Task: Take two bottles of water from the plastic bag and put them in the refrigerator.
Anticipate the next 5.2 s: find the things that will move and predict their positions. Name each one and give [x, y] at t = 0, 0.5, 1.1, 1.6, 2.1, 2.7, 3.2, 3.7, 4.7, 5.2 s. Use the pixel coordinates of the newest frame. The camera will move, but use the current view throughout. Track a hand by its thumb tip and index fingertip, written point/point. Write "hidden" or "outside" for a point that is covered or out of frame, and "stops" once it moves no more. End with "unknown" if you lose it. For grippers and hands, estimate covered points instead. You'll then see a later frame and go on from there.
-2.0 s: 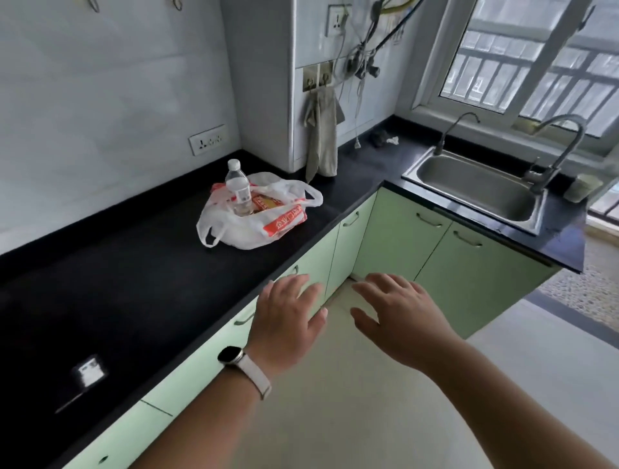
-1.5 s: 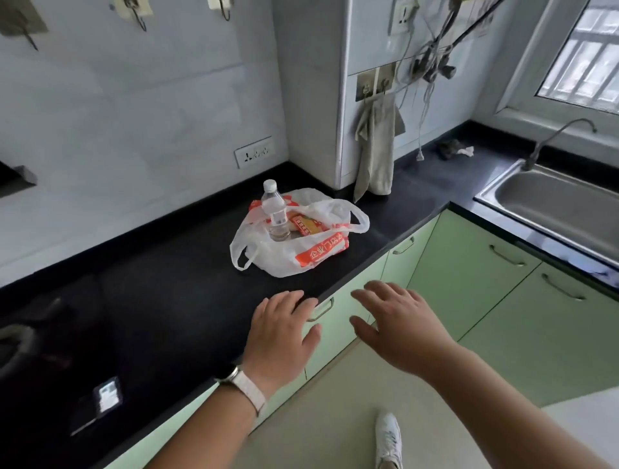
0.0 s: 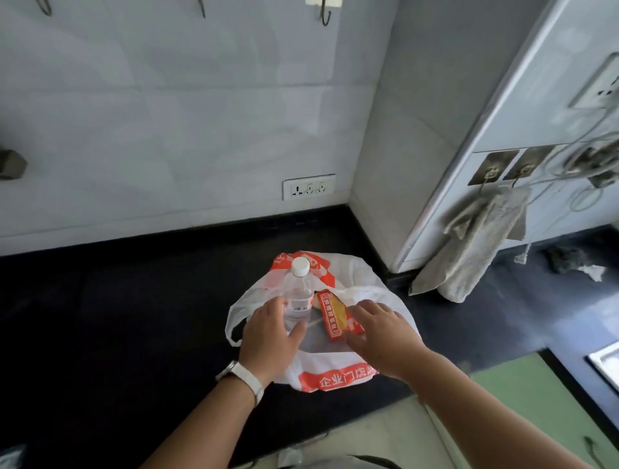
clear water bottle with white cap: [298, 294] [297, 290] [297, 280] [297, 263] [298, 260] [281, 267] [280, 266] [279, 259] [295, 271] [325, 297]
clear water bottle with white cap: hidden hidden hidden hidden hidden hidden hidden [309, 266] [353, 271] [364, 283]
white plastic bag with red print: [324, 321] [324, 321] [322, 322] [333, 315] [332, 319] [335, 302] stops
left hand: [304, 319]/[292, 307] [316, 303]/[295, 272] [314, 293]/[298, 266] [312, 277]/[296, 252] [314, 273]/[295, 245] [297, 281]/[278, 253] [296, 280]/[276, 253] [294, 275]/[276, 246] [318, 277]/[293, 250] [357, 297]/[306, 271]
right hand: [341, 327]/[343, 308] [330, 310]/[331, 289] [337, 277]/[339, 279] [351, 237]/[352, 237] [345, 246]/[346, 242] [307, 274]/[303, 266] [302, 265]/[305, 262] [308, 272]/[307, 262] [361, 257]/[344, 248] [366, 269]/[346, 255]

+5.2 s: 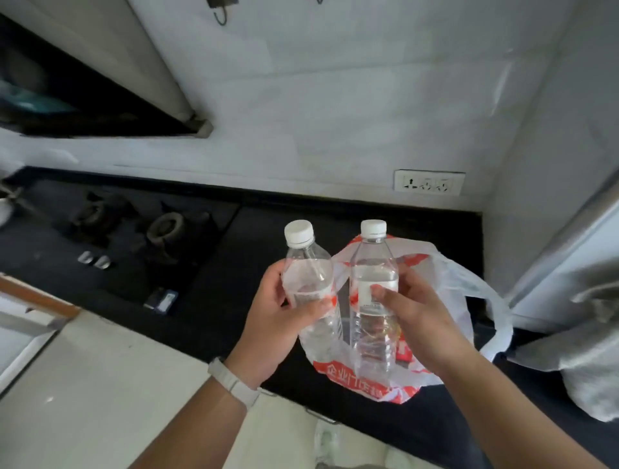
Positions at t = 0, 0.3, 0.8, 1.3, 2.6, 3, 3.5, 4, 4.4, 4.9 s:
clear water bottle with white cap: [311, 293] [259, 333] [23, 454] outside outside outside outside outside outside outside
clear water bottle with white cap: [373, 302] [324, 332] [95, 429] outside outside outside outside outside outside outside
left hand: [335, 307]/[309, 263] [284, 335]/[258, 298] [93, 424]/[54, 396] outside outside outside outside outside outside outside
right hand: [373, 287]/[375, 266] [325, 306]/[329, 280] [139, 386]/[150, 351] outside outside outside outside outside outside outside

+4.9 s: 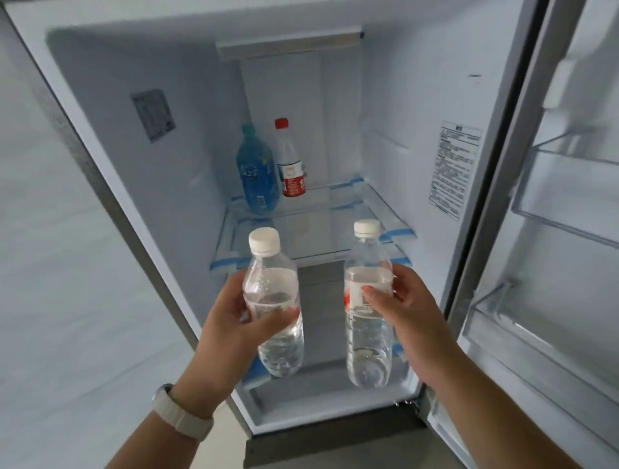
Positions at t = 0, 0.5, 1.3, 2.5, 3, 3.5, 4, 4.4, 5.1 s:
clear water bottle with white cap: [274, 305] [245, 213] [247, 188] [259, 177] [258, 176] [259, 180] [259, 180] [259, 180] hidden
clear water bottle with white cap: [368, 305] [307, 201] [295, 184] [292, 173] [289, 172] [289, 171] [289, 171] [289, 171] hidden
left hand: [293, 315]/[278, 277] [266, 223]/[248, 194] [267, 194]/[257, 178] [281, 206]/[265, 191] [277, 205]/[255, 192] [273, 260]/[269, 246] [276, 343]/[268, 328] outside/[208, 430] unknown
right hand: [358, 293]/[370, 269] [297, 198]/[313, 174] [284, 186]/[303, 166] [283, 210]/[300, 197] [279, 208]/[297, 197] [295, 251]/[303, 241] [312, 324]/[314, 305] [278, 435]/[275, 392] unknown

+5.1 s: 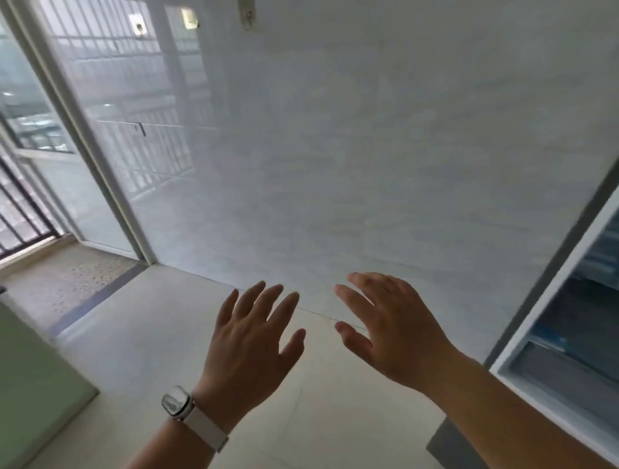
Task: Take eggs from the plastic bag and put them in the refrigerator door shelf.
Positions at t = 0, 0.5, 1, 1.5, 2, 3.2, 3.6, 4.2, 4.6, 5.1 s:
left hand: [298, 332]/[288, 300] outside outside outside outside unknown
right hand: [342, 321]/[344, 292] [17, 404]/[31, 361] outside outside outside unknown

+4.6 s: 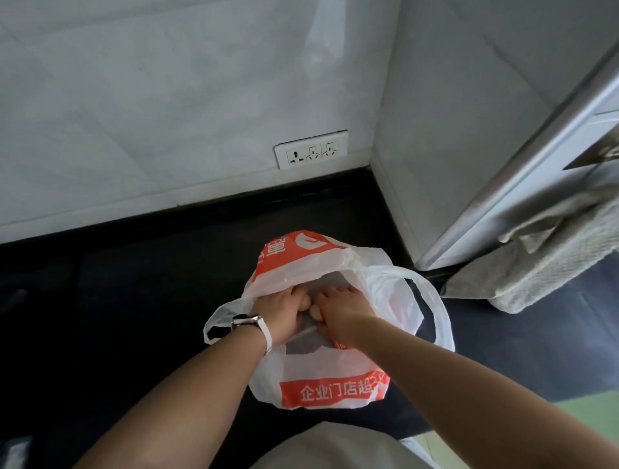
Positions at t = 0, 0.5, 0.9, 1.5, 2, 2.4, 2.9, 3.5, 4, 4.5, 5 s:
light brown egg: [303, 302] [290, 313] [262, 337] outside outside outside hidden hidden hidden hidden hidden
light brown egg: [316, 311] [312, 310] [298, 324] [177, 433] outside outside outside hidden hidden hidden hidden
left hand: [307, 309]/[308, 289] [307, 325]/[294, 310] [282, 345]/[267, 344] outside outside unknown
right hand: [318, 324]/[312, 299] [309, 324]/[308, 301] [284, 347]/[284, 321] [138, 468]/[151, 451] outside outside unknown

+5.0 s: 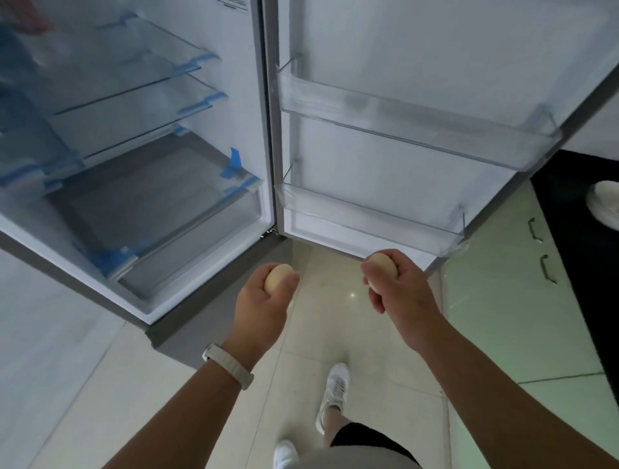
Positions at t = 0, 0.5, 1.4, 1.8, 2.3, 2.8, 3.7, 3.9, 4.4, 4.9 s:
light brown egg: [279, 279] [303, 202] [334, 189] [335, 201] [336, 201] [339, 192] [339, 192] [339, 192] hidden hidden
light brown egg: [382, 266] [373, 193] [360, 198] [357, 204] [354, 209] [366, 203] [366, 203] [366, 203] [366, 203] hidden
left hand: [293, 272]/[290, 274] [313, 196]/[316, 198] [339, 191]/[338, 190] [335, 202]/[332, 201] [336, 204]/[335, 200] [341, 186]/[337, 181] [376, 220]/[389, 215] [396, 244]/[412, 237] outside outside
right hand: [364, 267]/[366, 269] [363, 187]/[364, 191] [357, 194]/[360, 200] [352, 206]/[356, 201] [350, 211]/[354, 205] [371, 189]/[376, 199] [403, 234]/[421, 240] [431, 268]/[450, 273] outside unknown

